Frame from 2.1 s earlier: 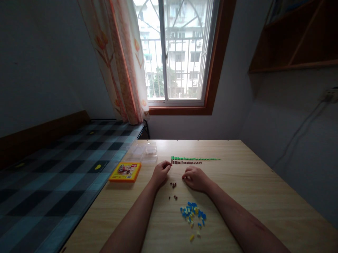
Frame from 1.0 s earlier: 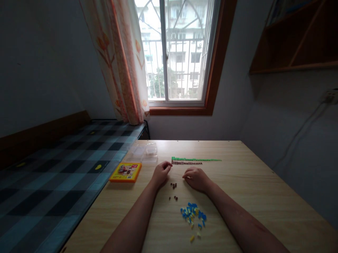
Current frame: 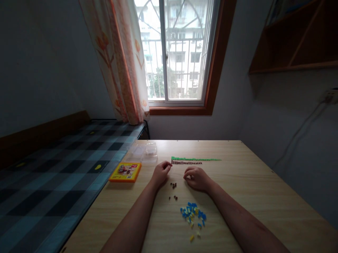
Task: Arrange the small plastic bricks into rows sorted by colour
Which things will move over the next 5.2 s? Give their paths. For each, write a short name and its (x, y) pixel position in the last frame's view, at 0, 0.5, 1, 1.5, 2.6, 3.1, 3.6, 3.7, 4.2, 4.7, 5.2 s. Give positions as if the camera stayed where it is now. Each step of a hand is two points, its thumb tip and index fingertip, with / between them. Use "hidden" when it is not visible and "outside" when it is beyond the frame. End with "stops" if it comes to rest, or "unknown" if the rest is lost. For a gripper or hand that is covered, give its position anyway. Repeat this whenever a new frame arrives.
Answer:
small brown brick: (184, 178) (185, 178) (206, 160) (203, 163) stops
small brown brick: (175, 184) (175, 184) (175, 184) (175, 184) (175, 184) (175, 184) (180, 182) (180, 180) (181, 181) (201, 162) (205, 163)
left hand: (170, 167)/(172, 167) (170, 167)/(172, 167) (170, 167)/(172, 167) (170, 166)/(172, 167) (172, 174)/(171, 172) (171, 185)/(172, 183) (170, 185)/(172, 184) (170, 184)/(173, 184) (171, 179)/(172, 178) stops
right hand: (189, 179)/(184, 180) (187, 178)/(186, 180) (207, 159)/(205, 160) (204, 162)/(203, 163) (186, 178)/(184, 179) (180, 185)/(174, 184) (181, 182)/(179, 184) (182, 180)/(180, 182) (183, 181)/(180, 182) (201, 161)/(200, 162) (206, 162)/(205, 163)

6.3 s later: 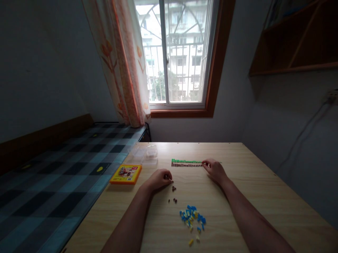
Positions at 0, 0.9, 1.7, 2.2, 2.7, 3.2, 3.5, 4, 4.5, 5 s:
small brown brick: (172, 181) (175, 179) (202, 164) (208, 165) stops
small brown brick: (175, 189) (175, 189) (175, 189) (175, 189) (175, 189) (175, 189) (175, 189) (175, 188) (183, 185) (211, 164)
right hand: (203, 164)/(201, 164) (178, 179)/(177, 181) (203, 164)/(202, 165) (209, 165)/(208, 166) (208, 165)/(207, 165) (209, 165)/(207, 165) (201, 167)/(200, 168) (181, 190)/(174, 189) (186, 186)/(183, 188) (211, 163)/(209, 164)

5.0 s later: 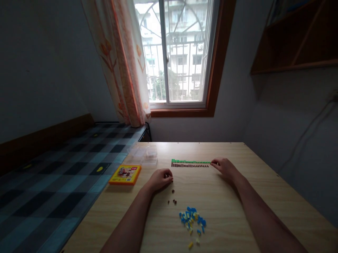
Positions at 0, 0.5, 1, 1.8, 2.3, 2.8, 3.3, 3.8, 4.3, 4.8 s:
small brown brick: (172, 181) (173, 179) (174, 178) (173, 181) (175, 182) (176, 181) (205, 161) (212, 165) stops
left hand: (171, 179)/(172, 178) (173, 179)/(172, 178) (174, 179)/(172, 179) (171, 182)/(173, 182) (171, 178)/(171, 176) (172, 181)/(170, 180) (171, 179)/(167, 178) (171, 178)/(167, 177) (173, 180)/(168, 179) (172, 190)/(171, 184)
right hand: (211, 163)/(210, 165) (211, 165)/(210, 166) (211, 165)/(210, 166) (185, 182)/(182, 183) (180, 182)/(177, 181) (178, 181)/(176, 182) (206, 161)/(205, 162) (212, 165)/(211, 165) (212, 164)/(211, 164) (185, 186)/(181, 185)

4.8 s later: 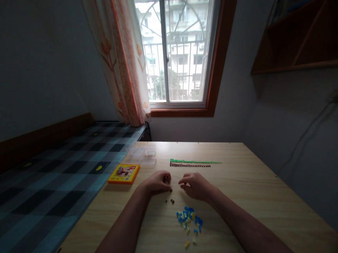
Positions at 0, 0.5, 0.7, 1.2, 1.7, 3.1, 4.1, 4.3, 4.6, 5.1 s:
small brown brick: (172, 190) (172, 189) (177, 191) (178, 189) (195, 167) (212, 166) stops
small brown brick: (170, 190) (169, 186) (169, 184) (170, 185) (170, 181) (171, 179) (172, 180) stops
left hand: (170, 190)/(169, 184) (168, 187)/(169, 183) (168, 184)/(169, 182) (167, 185)/(170, 184) (168, 180)/(170, 181) (170, 180)/(171, 178) (168, 176)/(167, 175) stops
right hand: (183, 186)/(179, 185) (179, 192)/(173, 193) (179, 192)/(177, 194) (180, 190)/(179, 191) (197, 167)/(197, 170) (212, 165)/(211, 165) (176, 180)/(174, 179) stops

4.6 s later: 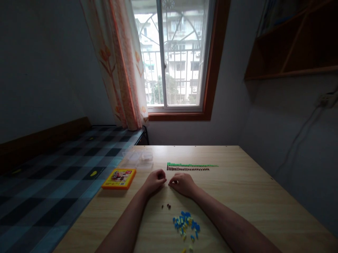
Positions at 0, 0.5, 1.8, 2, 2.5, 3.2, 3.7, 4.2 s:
small brown brick: (169, 184) (170, 185) (211, 169) stops
right hand: (171, 185)/(170, 184) (173, 185)/(171, 185) (211, 168)/(210, 169) (211, 169)/(211, 169) (214, 167)/(212, 168) (214, 168)/(212, 170) (200, 175)/(201, 179) (178, 209)/(170, 206)

